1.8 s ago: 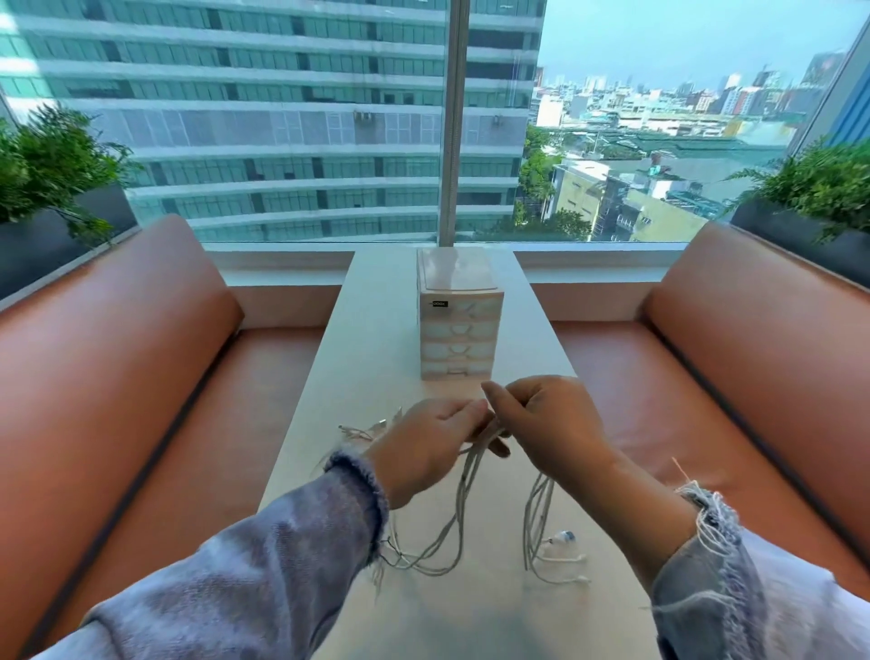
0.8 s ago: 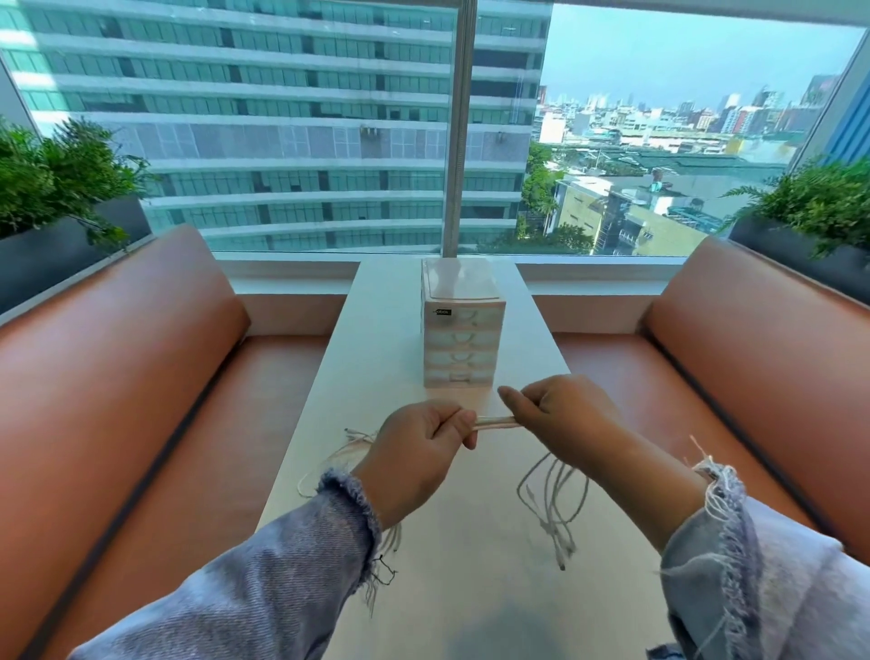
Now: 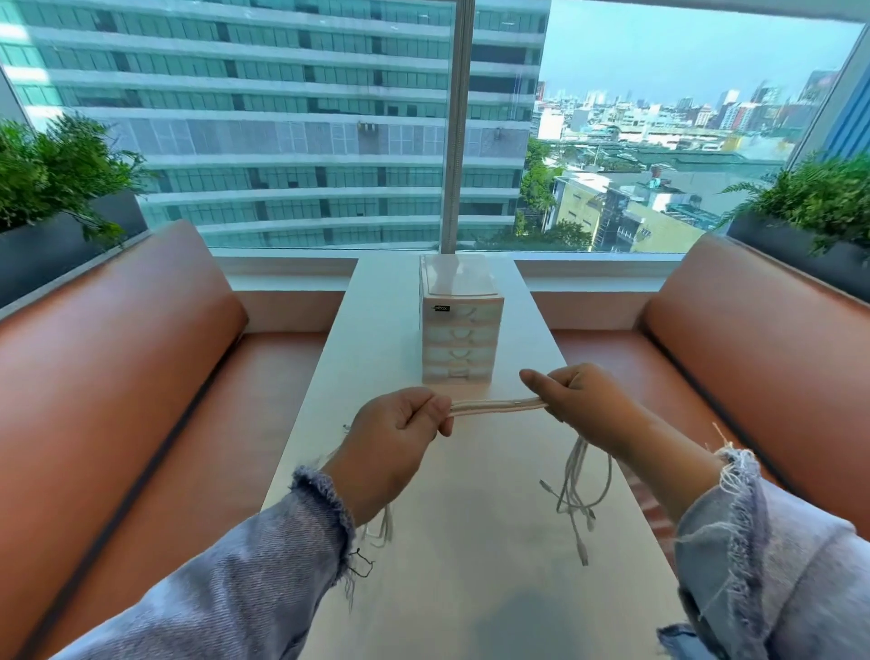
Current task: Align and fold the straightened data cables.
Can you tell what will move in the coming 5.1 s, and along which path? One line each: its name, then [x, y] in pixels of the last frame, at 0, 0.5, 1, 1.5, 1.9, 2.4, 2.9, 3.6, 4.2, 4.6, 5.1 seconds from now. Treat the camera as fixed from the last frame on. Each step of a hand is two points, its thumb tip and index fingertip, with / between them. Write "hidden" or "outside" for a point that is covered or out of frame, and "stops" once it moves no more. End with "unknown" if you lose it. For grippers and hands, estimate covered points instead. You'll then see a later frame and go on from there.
bundle of white data cables: [487, 407] [488, 413] [475, 441] [447, 491] [489, 412] [482, 421] [480, 425] [483, 434] [457, 439] [427, 424] [429, 379]
left hand: [445, 398]/[446, 438] [431, 399]/[433, 436] [424, 457]/[417, 493] [492, 389]/[507, 434] [477, 403]/[476, 445] [462, 411]/[460, 453] [457, 421]/[454, 464] [457, 427]/[453, 472] [423, 419]/[410, 471] [383, 391]/[356, 444] [405, 355]/[399, 404]
right hand: [524, 374]/[573, 406] [559, 380]/[606, 409] [580, 343]/[614, 386] [476, 360]/[516, 414] [495, 363]/[549, 406] [500, 383]/[547, 425] [519, 384]/[566, 421] [544, 403]/[587, 442] [599, 395]/[629, 443] [617, 424]/[641, 477] [562, 456]/[565, 537]

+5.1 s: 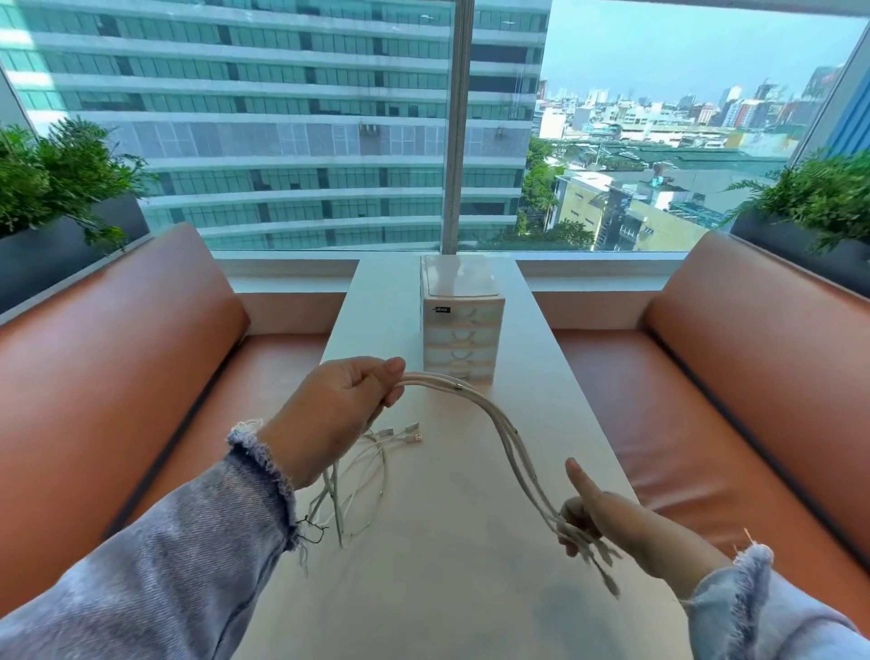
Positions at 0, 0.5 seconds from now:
bundle of white data cables: [428, 381] [457, 383]
left hand: [403, 358]/[397, 407] [444, 350]/[427, 405]
right hand: [564, 458]/[567, 540] [464, 357]/[451, 413]

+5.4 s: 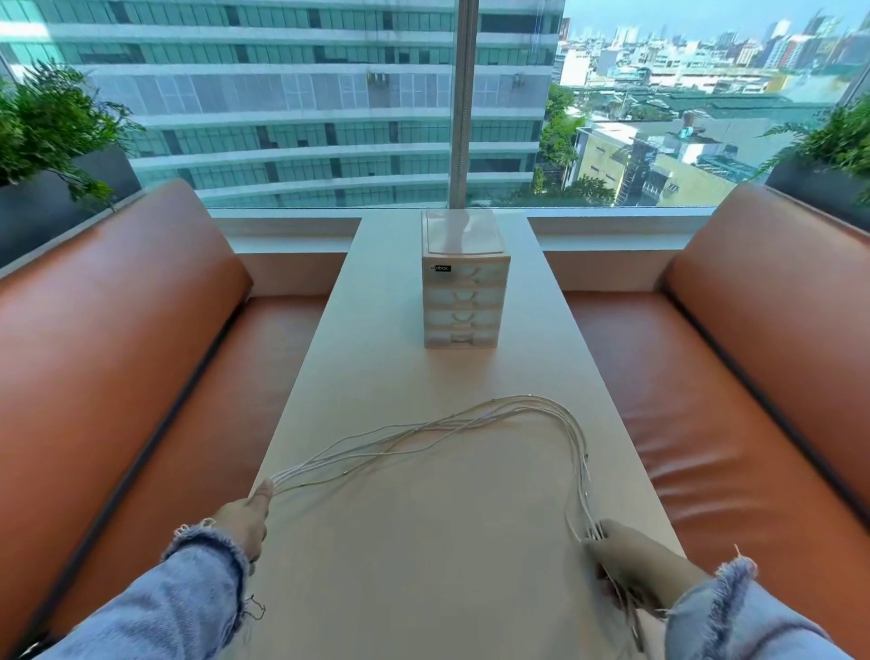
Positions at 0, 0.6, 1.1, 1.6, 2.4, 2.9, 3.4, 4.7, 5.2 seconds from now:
bundle of white data cables: [455, 420] [461, 420] [462, 422] [461, 423] [498, 416] [415, 389] [432, 354] [458, 191] [438, 223]
left hand: [264, 480]/[261, 524] [270, 486]/[267, 523] [277, 485]/[278, 531] [258, 499]/[257, 530] [368, 414]/[375, 419] [335, 410]/[291, 433] [223, 368]/[223, 409] [362, 466]/[349, 460] [411, 191]/[413, 259]
right hand: [593, 549]/[597, 558] [597, 517]/[599, 547] [597, 533]/[614, 558] [636, 549]/[635, 555] [356, 425]/[328, 371] [430, 348]/[459, 375] [495, 322]/[517, 356] [530, 149]/[515, 146] [433, 192]/[438, 225]

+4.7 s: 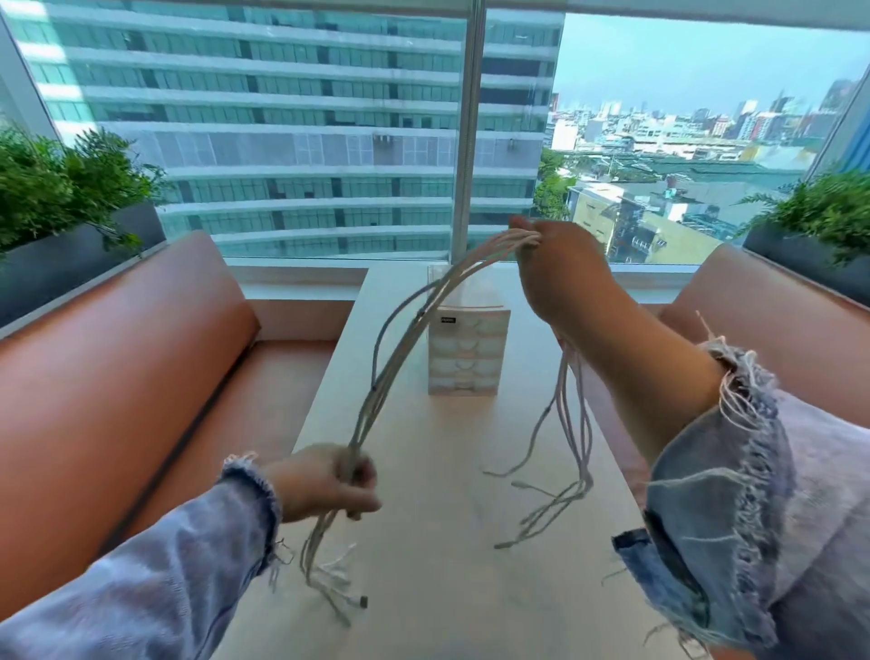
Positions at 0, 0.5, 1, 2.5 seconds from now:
bundle of white data cables: [469, 261] [455, 290] [404, 324] [449, 245]
left hand: [376, 507]/[365, 500] [437, 269]/[438, 322] [338, 274]/[330, 335] [440, 201]/[415, 274]
right hand: [530, 230]/[516, 225] [450, 263]/[452, 289] [522, 391]/[554, 419] [554, 538]/[537, 476]

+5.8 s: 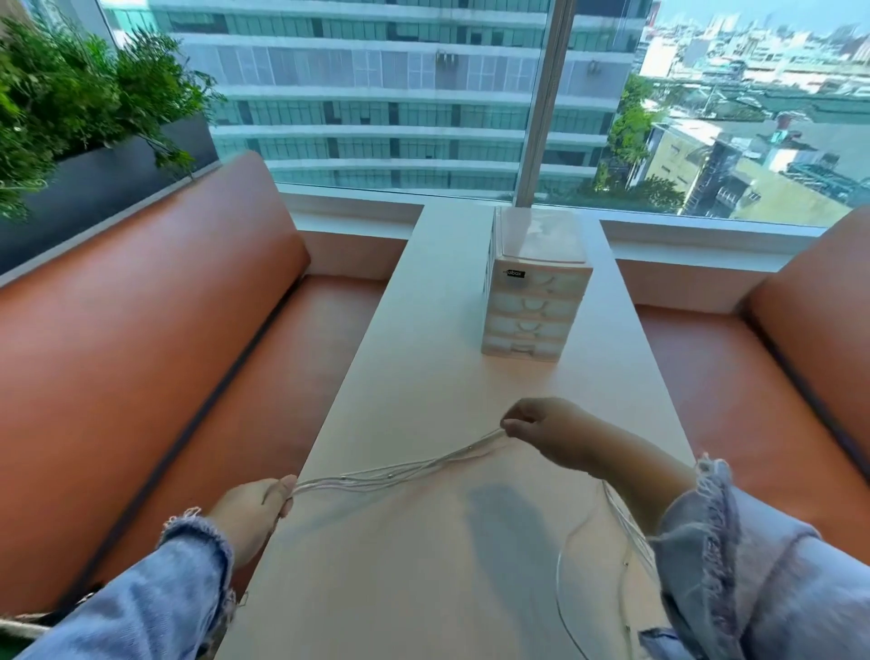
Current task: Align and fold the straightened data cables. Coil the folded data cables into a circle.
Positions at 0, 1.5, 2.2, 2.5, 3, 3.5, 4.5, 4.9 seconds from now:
bundle of white data cables: [483, 442] [470, 457] [483, 377] [454, 398] [432, 404] [472, 443] [489, 486] [474, 393]
left hand: [292, 471]/[283, 513] [461, 447]/[482, 501] [478, 360]/[486, 407] [450, 292]/[486, 329] [444, 329]/[463, 360] [484, 395]/[506, 467] [507, 393]/[500, 467] [430, 301]/[454, 370]
right hand: [504, 423]/[503, 424] [469, 451]/[487, 471] [463, 435]/[468, 450] [419, 486]/[435, 505] [439, 431]/[459, 448] [478, 392]/[510, 393] [490, 354]/[500, 436] [472, 423]/[487, 481]

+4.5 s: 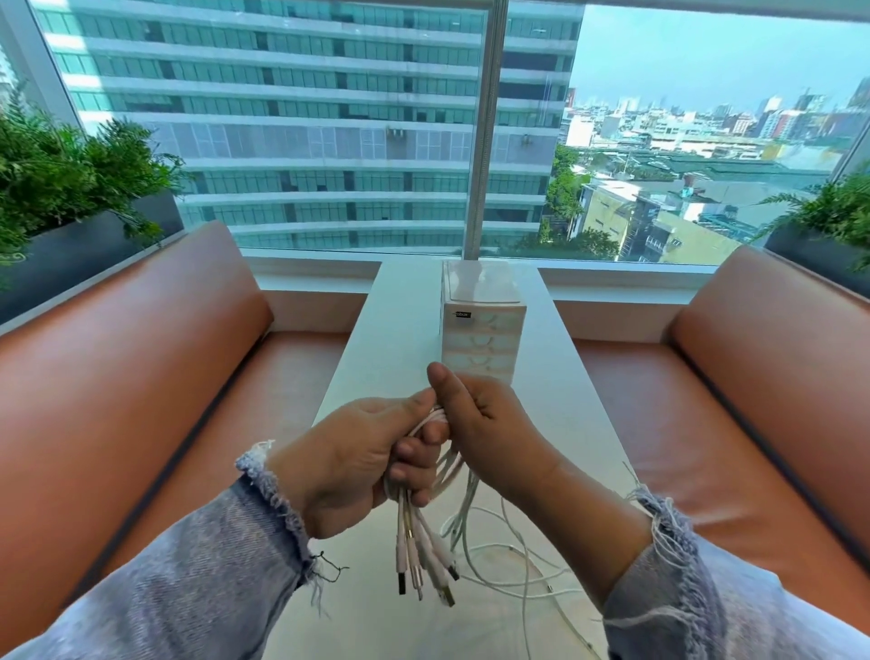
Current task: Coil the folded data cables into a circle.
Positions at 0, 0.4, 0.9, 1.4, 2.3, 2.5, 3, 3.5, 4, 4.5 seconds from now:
bundle of white data cables: [435, 456] [421, 392] [370, 391] [409, 410] [460, 433] [459, 432] [452, 435] [438, 434] [443, 420] [387, 360]
left hand: [442, 384]/[440, 436] [383, 324]/[403, 369] [359, 309]/[379, 329] [420, 384]/[414, 420] [455, 382]/[451, 437] [455, 380]/[455, 439] [448, 368]/[450, 423] [436, 350]/[458, 439] [429, 345]/[425, 412] [351, 293]/[388, 329]
right hand: [430, 362]/[444, 425] [424, 422]/[439, 468] [387, 456]/[411, 473] [407, 408]/[427, 422] [450, 333]/[436, 417] [467, 339]/[450, 425] [448, 337]/[446, 421] [456, 343]/[449, 432] [467, 359]/[431, 437] [399, 459]/[408, 485]

